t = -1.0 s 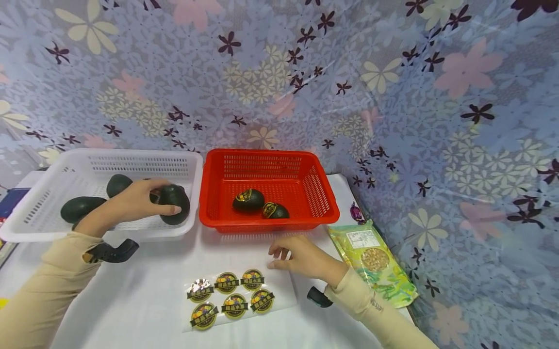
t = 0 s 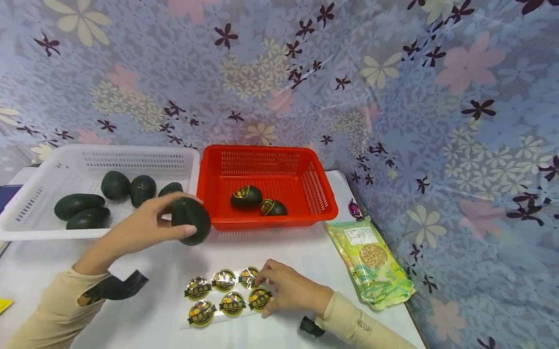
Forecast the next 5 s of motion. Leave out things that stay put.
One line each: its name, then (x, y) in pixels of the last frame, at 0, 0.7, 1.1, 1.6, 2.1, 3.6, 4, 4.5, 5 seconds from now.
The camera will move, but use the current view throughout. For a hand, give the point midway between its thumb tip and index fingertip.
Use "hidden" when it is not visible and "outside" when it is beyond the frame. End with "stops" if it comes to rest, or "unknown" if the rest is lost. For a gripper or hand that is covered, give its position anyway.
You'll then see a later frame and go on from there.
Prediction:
dark green avocado: (190, 221) (224, 286) (219, 294) (220, 294) (220, 294) (227, 253) (228, 251) (228, 244) (227, 244)
round black and gold sticker: (259, 299) (255, 297) (253, 296) (256, 292) (263, 294) (246, 250) (236, 242) (233, 240) (231, 240)
left hand: (207, 216) (240, 289) (237, 296) (236, 297) (235, 296) (241, 240) (242, 237) (241, 230) (242, 243)
right hand: (265, 299) (264, 295) (264, 293) (268, 288) (269, 289) (260, 250) (250, 249) (244, 251) (243, 252)

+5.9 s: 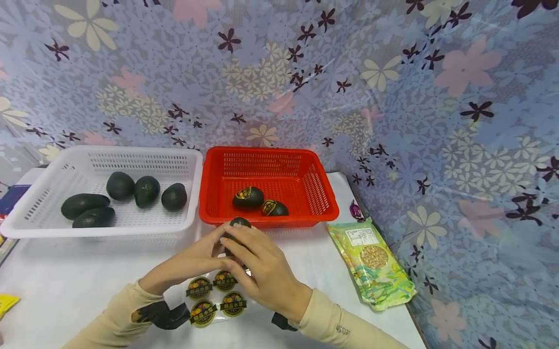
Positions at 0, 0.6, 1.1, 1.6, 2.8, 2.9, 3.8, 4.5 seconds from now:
dark green avocado: (238, 236) (238, 239) (235, 237) (236, 238) (235, 234) (233, 230) (247, 220) (252, 214)
round black and gold sticker: (237, 241) (239, 243) (237, 244) (237, 240) (236, 235) (235, 231) (246, 222) (251, 215)
left hand: (249, 237) (248, 227) (250, 222) (246, 219) (244, 217) (244, 214) (247, 213) (241, 214)
right hand: (233, 250) (240, 238) (241, 236) (245, 227) (251, 217) (249, 219) (262, 210) (267, 205)

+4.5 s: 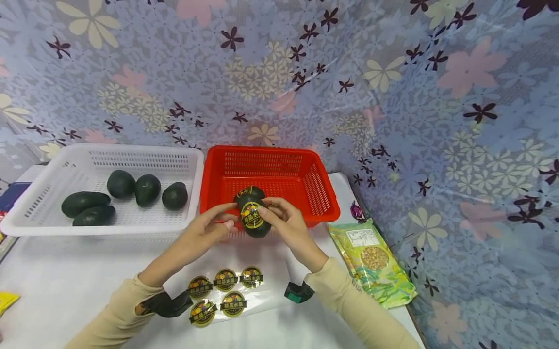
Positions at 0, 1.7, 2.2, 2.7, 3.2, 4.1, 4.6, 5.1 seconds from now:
dark green avocado: (253, 214) (295, 204) stops
dark green avocado: (94, 216) hidden hidden (101, 206) (119, 186) (186, 272) (213, 280) (216, 283)
round black and gold sticker: (252, 215) (293, 208) stops
right hand: (268, 205) (303, 199) (300, 197) (289, 206) (268, 253) (258, 275) stops

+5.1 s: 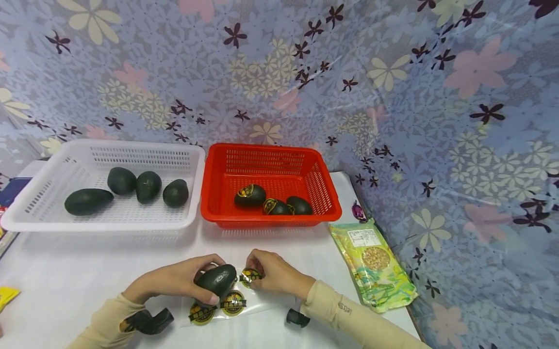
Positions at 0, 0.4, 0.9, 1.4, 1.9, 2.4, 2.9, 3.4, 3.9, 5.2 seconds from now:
dark green avocado: (216, 282) (216, 283) (217, 281) (216, 282) (217, 283) (218, 260) (225, 247) (230, 241) (233, 244) (233, 249)
round black and gold sticker: (250, 276) (250, 276) (250, 275) (252, 275) (256, 272) (259, 261) (252, 243) (244, 240) (240, 245) (236, 253)
left hand: (231, 283) (232, 283) (232, 282) (232, 283) (232, 282) (234, 252) (240, 243) (246, 237) (249, 240) (245, 234)
right hand: (258, 275) (254, 275) (253, 277) (255, 275) (262, 269) (261, 255) (262, 227) (258, 224) (254, 228) (252, 246)

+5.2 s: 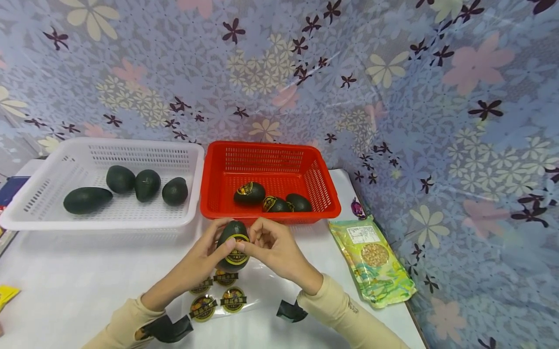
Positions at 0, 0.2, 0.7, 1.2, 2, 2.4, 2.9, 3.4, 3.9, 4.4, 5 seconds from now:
dark green avocado: (233, 246) (233, 246) (229, 247) (229, 245) (232, 234) (232, 227) (251, 196) (278, 168) (284, 173) (287, 174) (283, 182)
round black and gold sticker: (236, 250) (235, 249) (231, 249) (232, 244) (235, 234) (238, 229) (255, 197) (276, 170) (280, 174) (282, 174) (279, 182)
left hand: (245, 232) (245, 231) (245, 231) (242, 229) (239, 221) (239, 217) (216, 196) (169, 169) (172, 169) (185, 181) (192, 186)
right hand: (252, 244) (250, 244) (245, 252) (251, 243) (255, 230) (243, 224) (262, 197) (285, 167) (291, 171) (293, 172) (292, 180)

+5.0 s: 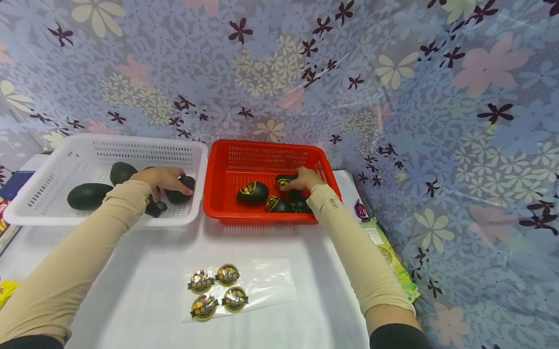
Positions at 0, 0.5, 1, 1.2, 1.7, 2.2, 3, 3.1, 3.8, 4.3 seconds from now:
dark green avocado: (179, 190) (180, 191) (180, 184) (187, 179) (200, 246) (201, 289) (202, 290) (204, 289) stops
round black and gold sticker: (227, 274) (227, 274) (227, 274) (227, 274) (227, 274) (227, 276) (232, 260) (233, 258) (233, 257) (235, 253)
clear sticker backing sheet: (240, 287) (240, 287) (240, 287) (240, 287) (240, 287) (240, 290) (245, 274) stops
left hand: (196, 185) (196, 187) (197, 178) (201, 174) (216, 246) (215, 293) (215, 292) (217, 291) (216, 285) (217, 286)
right hand: (296, 180) (293, 169) (278, 196) (266, 218) (243, 265) (233, 280) (239, 263) (239, 262) (240, 261) (240, 255)

